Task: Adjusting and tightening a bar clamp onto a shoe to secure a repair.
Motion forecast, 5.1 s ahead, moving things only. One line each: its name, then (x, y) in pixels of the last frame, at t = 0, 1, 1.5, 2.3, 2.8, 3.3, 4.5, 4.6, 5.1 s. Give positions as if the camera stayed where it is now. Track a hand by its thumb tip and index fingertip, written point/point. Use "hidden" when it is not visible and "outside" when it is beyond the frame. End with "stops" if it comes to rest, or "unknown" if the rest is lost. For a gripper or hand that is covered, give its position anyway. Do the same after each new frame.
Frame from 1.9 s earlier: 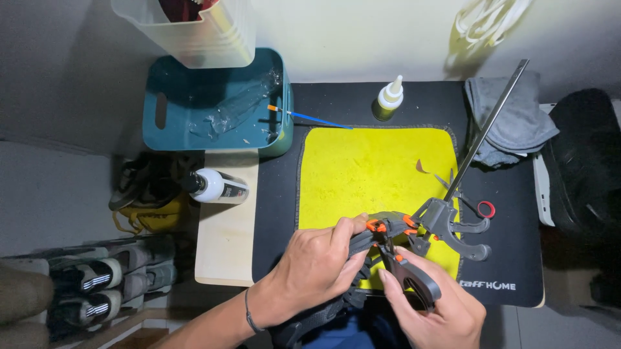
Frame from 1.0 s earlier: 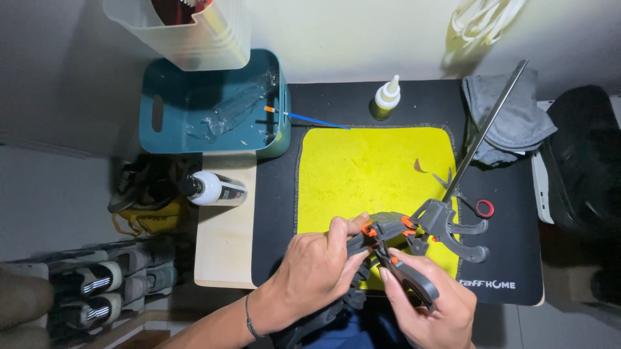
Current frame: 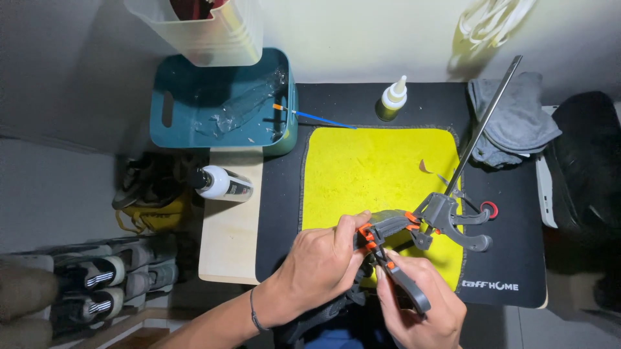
gray bar clamp with long steel bar: (440, 211) (441, 208) (439, 206) (433, 200) (433, 200) (433, 199) (428, 194) (426, 192) (424, 190)
right hand: (378, 270)/(388, 259) (378, 266)/(388, 253) (404, 318)/(383, 285) (379, 278)/(383, 248) (388, 281)/(395, 249) (393, 295)/(388, 256) (400, 284)/(386, 260) (383, 293)/(383, 259) (383, 298)/(379, 268)

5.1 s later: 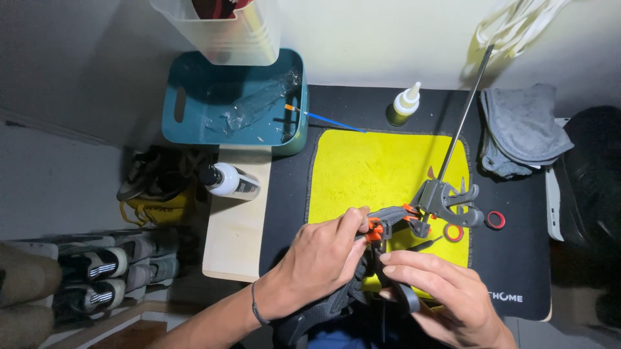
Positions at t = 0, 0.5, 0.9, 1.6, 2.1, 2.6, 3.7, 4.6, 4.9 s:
black shoe with gray sole: (346, 283) (349, 283) (352, 284) (352, 283) (351, 285) (350, 287) (351, 292) (353, 296) (356, 298)
gray bar clamp with long steel bar: (434, 197) (436, 198) (440, 203) (441, 205) (441, 205) (442, 207) (444, 212) stops
left hand: (361, 242)/(366, 218) (370, 241)/(371, 233) (371, 241)/(385, 220) (370, 248)/(370, 194) (369, 248)/(367, 193) (367, 248)/(371, 205) (368, 252)/(370, 217) (365, 247)/(371, 217) (366, 251)/(375, 221)
right hand: (390, 303)/(387, 272) (402, 294)/(396, 273) (410, 293)/(399, 276) (408, 297)/(398, 275) (408, 296)/(398, 270) (416, 295)/(400, 270) (427, 297)/(395, 276) (422, 332)/(402, 291) (421, 325)/(406, 293)

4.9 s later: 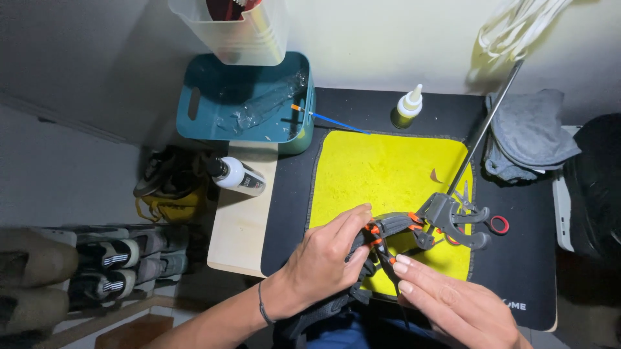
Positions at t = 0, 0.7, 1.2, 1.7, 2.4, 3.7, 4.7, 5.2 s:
black shoe with gray sole: (350, 288) (349, 292) (346, 292) (345, 297) stops
black and orange bar clamp: (390, 266) (387, 269) (384, 266) (385, 274) (384, 278) (393, 276) stops
left hand: (363, 244)/(372, 214) (360, 244)/(369, 217) (360, 240)/(367, 216) (358, 246)/(368, 221) (359, 248)/(368, 227) (362, 246)/(369, 221) stops
right hand: (412, 316)/(398, 283) (414, 317)/(396, 286) (387, 305)/(387, 275) (396, 301)/(398, 283) (400, 306)/(393, 287) (397, 301)/(400, 278) (389, 301)/(404, 281) (389, 303)/(406, 278)

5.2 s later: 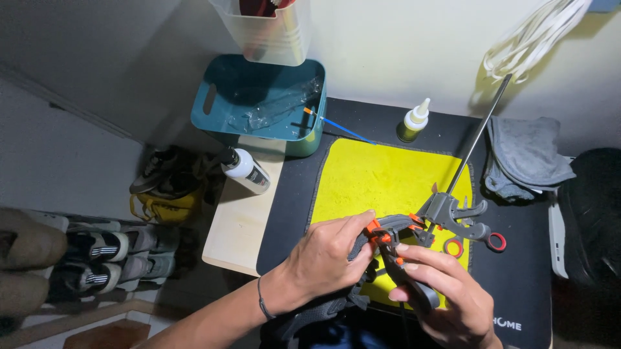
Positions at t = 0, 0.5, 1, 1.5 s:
right hand: (391, 294)/(409, 268) (389, 297)/(395, 261) (392, 296)/(401, 263) (390, 291)/(406, 263)

